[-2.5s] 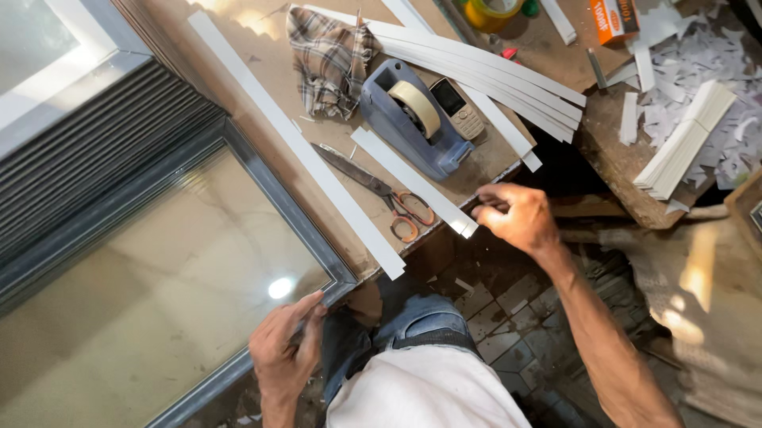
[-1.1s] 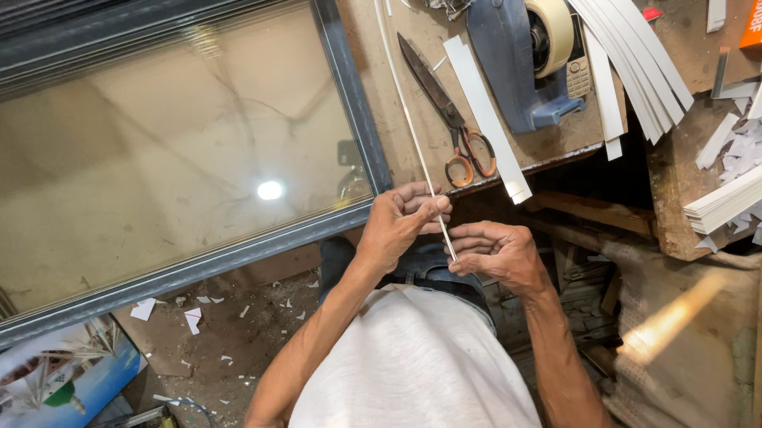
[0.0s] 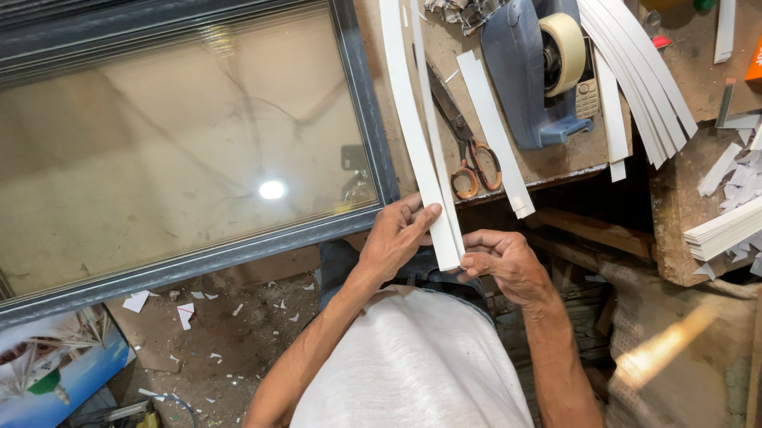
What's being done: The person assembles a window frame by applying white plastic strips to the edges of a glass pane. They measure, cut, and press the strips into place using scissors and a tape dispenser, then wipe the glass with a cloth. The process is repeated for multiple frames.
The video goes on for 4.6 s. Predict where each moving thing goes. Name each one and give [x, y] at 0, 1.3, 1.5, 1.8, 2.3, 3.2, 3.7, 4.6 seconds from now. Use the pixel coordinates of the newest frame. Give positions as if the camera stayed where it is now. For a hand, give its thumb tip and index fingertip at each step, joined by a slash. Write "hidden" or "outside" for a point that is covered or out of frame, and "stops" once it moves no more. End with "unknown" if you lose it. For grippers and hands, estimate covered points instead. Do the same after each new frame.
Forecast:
long white plastic strip: [408, 119] [264, 174] [243, 199] [209, 213] [180, 221] [165, 237] [289, 179] [439, 116]
long white plastic strip: [431, 119] [418, 89] stops
left hand: [439, 204]/[447, 200] [70, 171]/[80, 149] outside [50, 257]/outside [45, 253]/outside [37, 270]/outside [80, 229]/[33, 220] [383, 215]/[385, 192]
right hand: [465, 258]/[455, 247] [499, 222]/[488, 220] [463, 172]/[461, 161] [391, 165]/[391, 150] [439, 189]/[444, 169] [378, 200]/[380, 180] [496, 230]/[493, 218] [479, 275]/[476, 266]

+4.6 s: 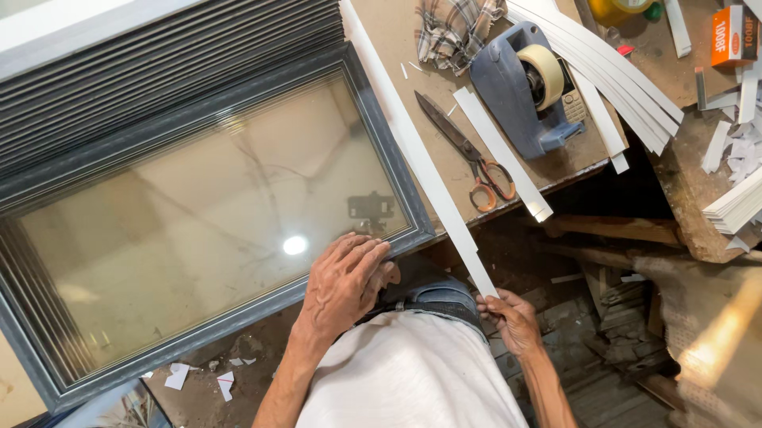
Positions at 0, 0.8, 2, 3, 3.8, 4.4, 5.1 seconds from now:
long white plastic strip: [419, 160] [408, 131] [427, 157] [366, 211] [215, 265] [158, 311] [143, 297]
left hand: [387, 263]/[385, 243] [423, 270]/[420, 245] [478, 219]/[475, 219] [291, 195]/[316, 177] [36, 368]/[12, 366] outside [12, 387]/outside
right hand: [490, 299]/[485, 290] [462, 226]/[471, 223] [538, 232]/[491, 214] [528, 313]/[526, 286] [389, 201]/[375, 176] [327, 232]/[311, 203] [356, 210]/[363, 190]

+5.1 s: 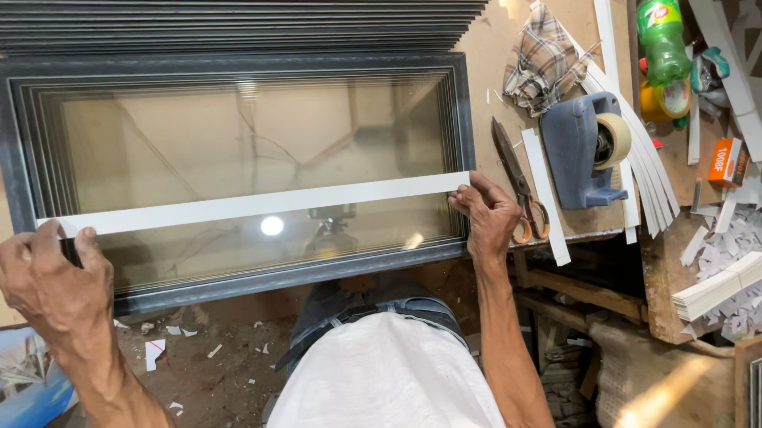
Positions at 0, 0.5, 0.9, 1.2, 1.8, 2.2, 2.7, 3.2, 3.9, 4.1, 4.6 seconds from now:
long white plastic strip: [256, 204] [258, 201] [258, 200] [284, 199] [312, 172] [324, 172] [320, 196] [306, 203] [327, 206] [338, 204] [334, 211]
scissors with orange handles: [519, 184] [519, 184] [519, 184] [519, 184] [519, 184] [519, 184] [506, 187] [502, 232] [481, 244] stops
left hand: [84, 255]/[57, 247] [49, 241]/[60, 218] [63, 233]/[89, 202] [115, 231]/[108, 198] [478, 181]/[466, 177] [482, 175]/[474, 170] [476, 183]/[475, 177] [471, 191]/[470, 183] [472, 205]/[478, 194] [469, 205]/[478, 193] [467, 206]/[471, 196]
right hand: [466, 186]/[473, 172] [464, 186]/[469, 175] [465, 183]/[470, 170] [461, 182]/[465, 170] [490, 191]/[498, 178] [492, 184]/[499, 171] [509, 213]/[521, 207] [481, 276]/[488, 265] [455, 287]/[485, 261] stops

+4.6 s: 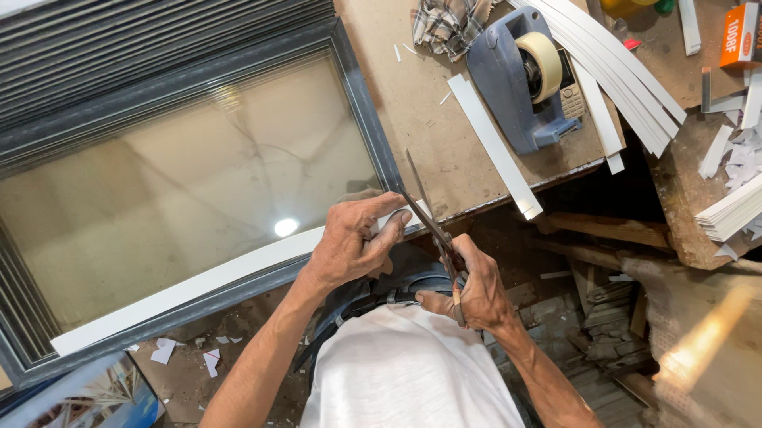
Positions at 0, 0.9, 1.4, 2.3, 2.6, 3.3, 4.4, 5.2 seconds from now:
long white plastic strip: [243, 265] [237, 268] [228, 266] [203, 270] [202, 280] [239, 241] [159, 268] [167, 263]
scissors with orange handles: [443, 240] [445, 248] [449, 249] [448, 243] [455, 197] [428, 147] stops
left hand: [403, 217]/[407, 202] [413, 222]/[415, 214] [413, 225]/[415, 217] [411, 232]/[417, 217] [400, 225]/[405, 212] [213, 237]/[189, 220] [71, 313]/[16, 323] [71, 307]/[15, 315]
right hand: [414, 299]/[445, 261] [437, 290]/[453, 274] [448, 284]/[457, 279] [422, 291]/[438, 293] [426, 249]/[439, 242] [400, 189]/[401, 182] [378, 205]/[370, 176] [379, 199]/[373, 175]

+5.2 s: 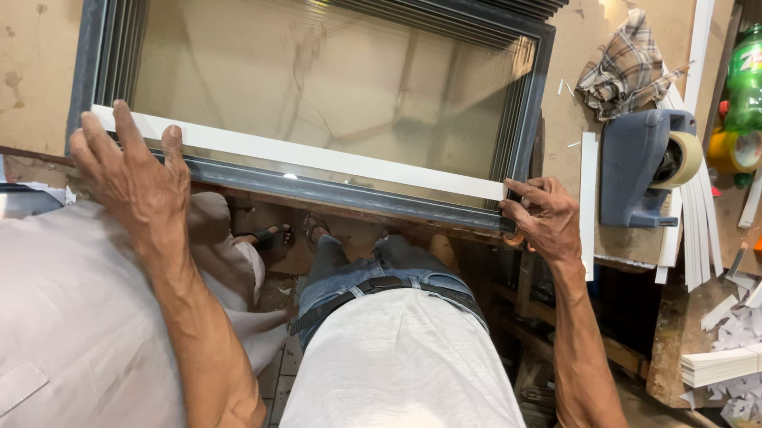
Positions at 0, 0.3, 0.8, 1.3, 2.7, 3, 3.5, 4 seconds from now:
long white plastic strip: [298, 155] [302, 167] [302, 173] [291, 161] [580, 139] [572, 129] [576, 141] [578, 138]
left hand: [173, 142]/[124, 118] [322, 163]/[308, 132] [440, 199]/[442, 175] [433, 194]/[439, 182] [520, 210]/[534, 189] [501, 225]/[512, 205] [529, 256]/[541, 239] [560, 261]/[548, 235]
right hand: [501, 204]/[508, 182] [510, 210]/[515, 186] [508, 214]/[515, 191] [494, 214]/[502, 204] [575, 253]/[577, 258] [570, 239]/[583, 244] [573, 245]/[590, 246] [581, 256]/[566, 262]

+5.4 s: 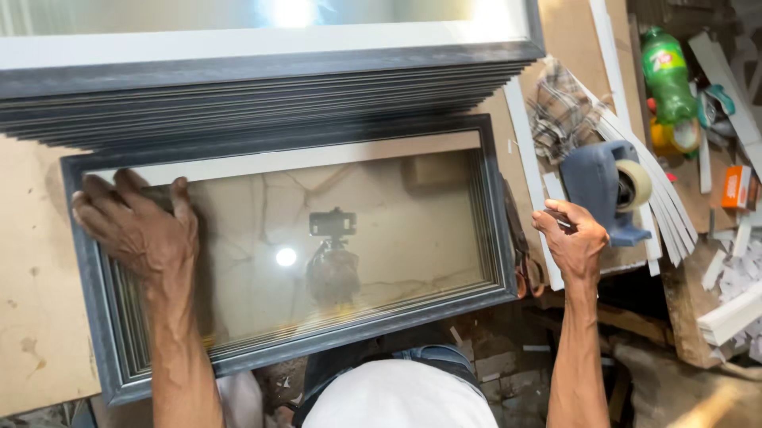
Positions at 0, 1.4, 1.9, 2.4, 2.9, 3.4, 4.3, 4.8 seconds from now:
long white plastic strip: [286, 159] [302, 127] stops
long white plastic strip: [531, 172] [522, 154] [541, 154] [566, 175] [327, 297] [297, 306] [301, 299] [301, 299]
short white plastic strip: [560, 214] [560, 214] [560, 214] [560, 214] [560, 214] [560, 214] [536, 204] [528, 201]
left hand: [185, 190]/[124, 179] [500, 290]/[501, 265] [556, 277]/[539, 260] [581, 221]/[585, 205] [119, 337]/[74, 338] [134, 336]/[93, 344] unknown
right hand: [541, 215]/[552, 206] [550, 270]/[564, 254] [562, 266]/[560, 262] [548, 314]/[547, 312] [490, 254]/[490, 248] [473, 266]/[474, 249] [562, 265]/[582, 245] [564, 261]/[579, 254]

